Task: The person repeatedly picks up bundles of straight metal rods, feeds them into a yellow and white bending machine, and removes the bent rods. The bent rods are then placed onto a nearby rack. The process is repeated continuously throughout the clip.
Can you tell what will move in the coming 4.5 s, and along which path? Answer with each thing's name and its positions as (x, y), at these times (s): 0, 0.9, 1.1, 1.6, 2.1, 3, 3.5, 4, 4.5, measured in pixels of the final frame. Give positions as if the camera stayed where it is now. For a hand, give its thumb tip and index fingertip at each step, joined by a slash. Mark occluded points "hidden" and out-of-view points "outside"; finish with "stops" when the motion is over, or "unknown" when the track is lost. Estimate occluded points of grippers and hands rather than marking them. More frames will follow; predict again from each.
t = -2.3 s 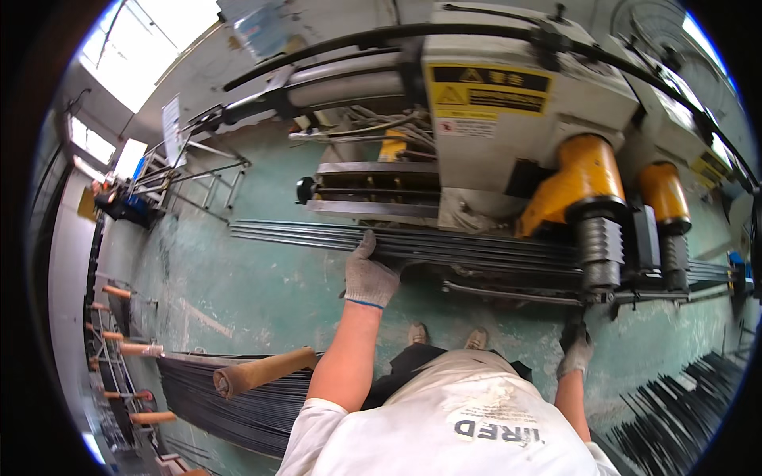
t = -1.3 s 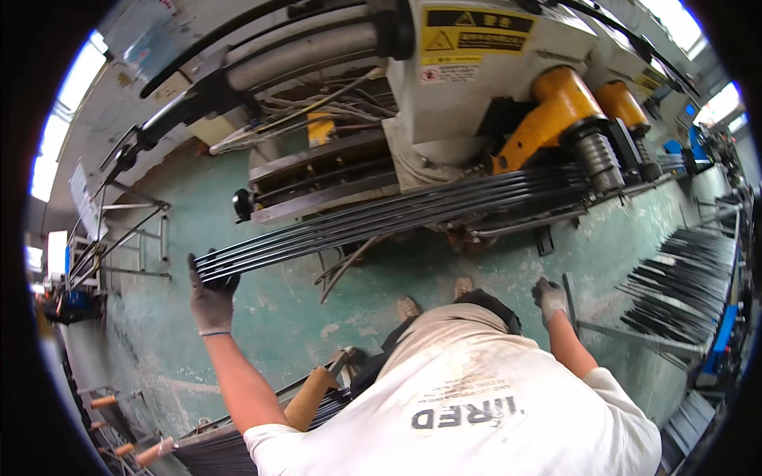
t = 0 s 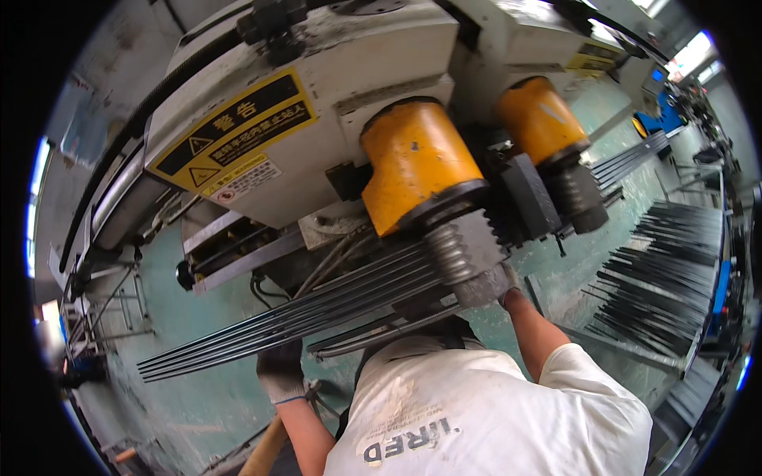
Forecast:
bundle of dark metal rods: (399, 277) (474, 228) (490, 236) (517, 246) (525, 252) (525, 255) (530, 256) (506, 247) (511, 250)
left hand: (269, 341)/(273, 329) (213, 344)/(204, 311) (127, 353)/(136, 309) (71, 201)/(72, 131) unknown
right hand: (487, 261)/(482, 263) (535, 201)/(520, 190) (528, 195)/(518, 183) (518, 184)/(516, 172) (522, 185)/(518, 175) (522, 185)/(518, 174) (522, 185)/(516, 173) (495, 194)/(495, 179) (496, 206)/(496, 182)

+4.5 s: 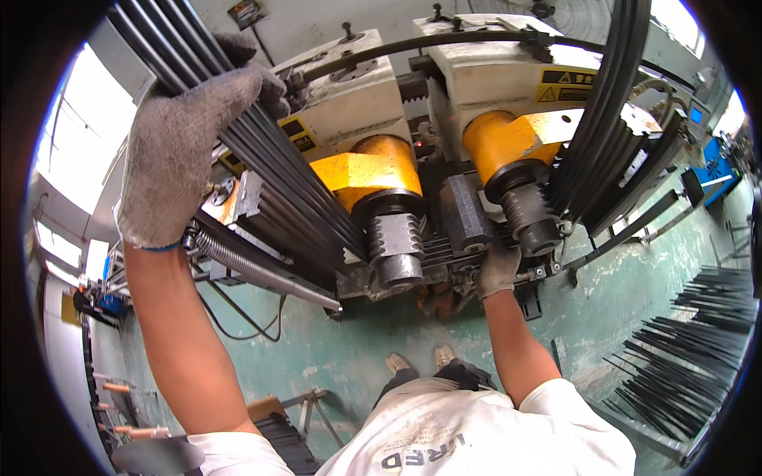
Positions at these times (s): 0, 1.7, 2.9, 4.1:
bundle of dark metal rods: (437, 255) outside hidden hidden
right hand: (484, 241)/(484, 217) (286, 462)/(281, 450) outside (273, 428)/(275, 426)

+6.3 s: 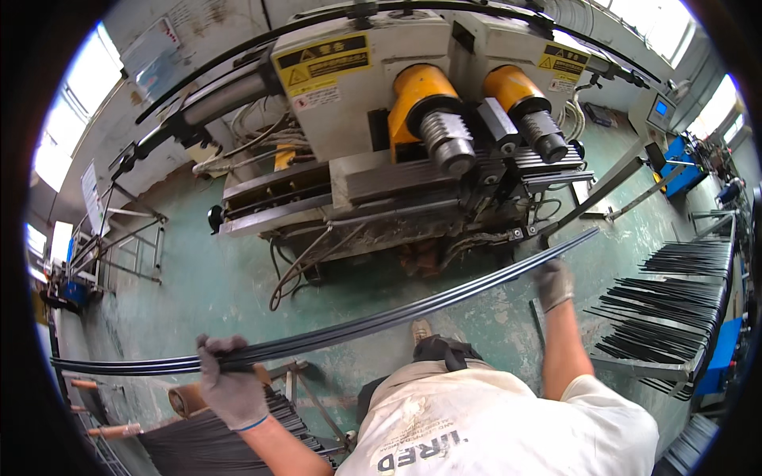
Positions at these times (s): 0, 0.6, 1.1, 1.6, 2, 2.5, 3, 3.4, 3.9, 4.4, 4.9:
bundle of dark metal rods: (387, 319) (451, 197) (421, 183) (407, 184) (411, 186) (412, 194) (377, 187) (375, 196) (421, 202) (430, 211) (421, 189)
left hand: (201, 356)/(202, 339) (212, 240)/(223, 227) (235, 213)/(248, 206) (221, 218)/(232, 210) (274, 201)/(287, 192) (252, 203)/(263, 196) (226, 218)/(238, 209) (159, 245)/(167, 238) (156, 248)/(165, 237) (210, 267)/(224, 262) (253, 227)/(266, 221)
right hand: (550, 258)/(544, 251) (532, 175)/(534, 175) (513, 165)/(507, 161) (511, 168)/(502, 167) (518, 172)/(504, 175) (516, 205)/(510, 205) (498, 227)/(494, 227) (472, 269)/(469, 276) (465, 291)/(464, 299) (455, 286)/(456, 294) (502, 219)/(505, 218)

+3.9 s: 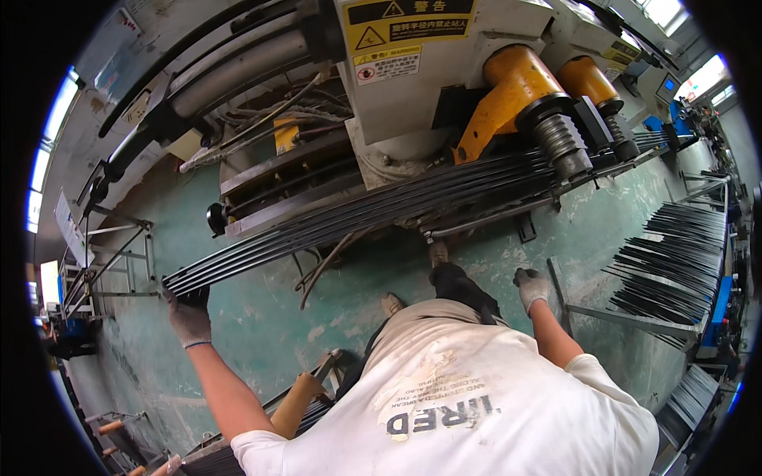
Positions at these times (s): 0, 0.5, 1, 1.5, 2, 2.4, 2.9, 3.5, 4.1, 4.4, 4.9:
bundle of dark metal rods: (476, 184) (472, 188) (470, 169) (495, 158) (495, 157) (500, 155) (489, 157) stops
left hand: (163, 292)/(170, 273) (235, 293)/(248, 279) (300, 245)/(313, 233) (294, 245)/(311, 210) (248, 179)/(264, 166) outside outside (647, 13)/outside (647, 14)/outside (650, 17)/outside (632, 25)/outside
right hand: (519, 270)/(516, 277) (507, 265)/(506, 272) (570, 209)/(567, 204) (586, 150)/(570, 148) (587, 141)/(571, 137) (581, 130)/(575, 125) (581, 130)/(574, 125) (579, 133)/(572, 128) (581, 132)/(574, 127) (571, 136)/(570, 126) (560, 142)/(558, 136)

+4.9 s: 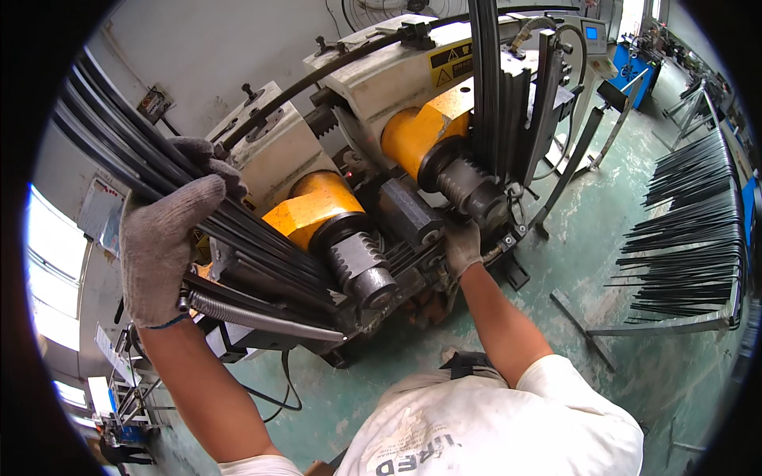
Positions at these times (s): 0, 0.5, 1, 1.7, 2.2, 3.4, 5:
bundle of dark metal rods: (402, 255) (401, 253) (394, 250) (436, 386) outside outside hidden
left hand: (210, 186)/(199, 156) (204, 202)/(197, 160) (195, 200)/(198, 167) (230, 465)/(205, 449) unknown
right hand: (435, 219)/(433, 212) (433, 222)/(434, 211) (433, 224)/(436, 213) (479, 272)/(469, 266) (357, 457)/(349, 448) outside outside

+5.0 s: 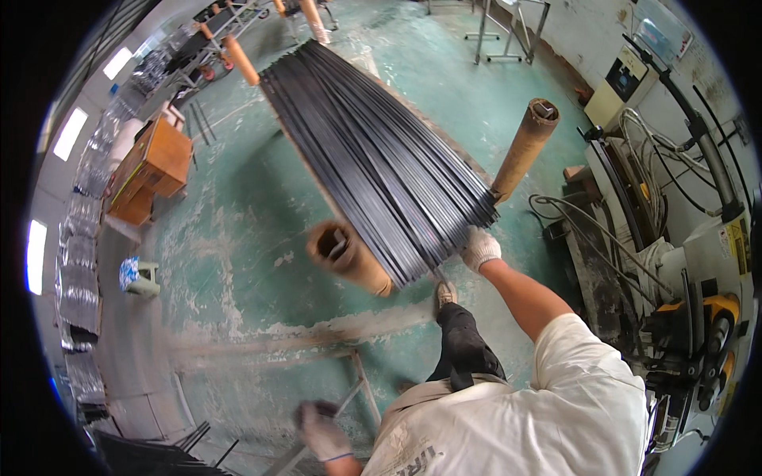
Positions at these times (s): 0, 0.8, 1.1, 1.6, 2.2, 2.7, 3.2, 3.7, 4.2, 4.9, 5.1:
bundle of dark metal rods: hidden hidden (412, 132) (400, 131) (462, 232) (525, 294) (659, 337) (695, 335) (691, 313) stops
left hand: (307, 402)/(321, 407) (303, 231)/(305, 236) (304, 230)/(306, 235) (307, 220)/(304, 224) (446, 220)/(446, 223) (508, 249)/(509, 255) (670, 205)/(669, 203) (684, 150)/(686, 157) (664, 181)/(666, 189) (666, 179)/(669, 187) (674, 204)/(675, 213)
right hand: (458, 248)/(469, 232) (468, 204)/(477, 202) (473, 205)/(475, 204) (450, 199)/(459, 209) (533, 377)/(545, 379) (576, 413)/(580, 416) (641, 423)/(643, 417) (678, 405)/(677, 401) (695, 376)/(696, 368) (692, 372)/(687, 367) (693, 380)/(690, 369)

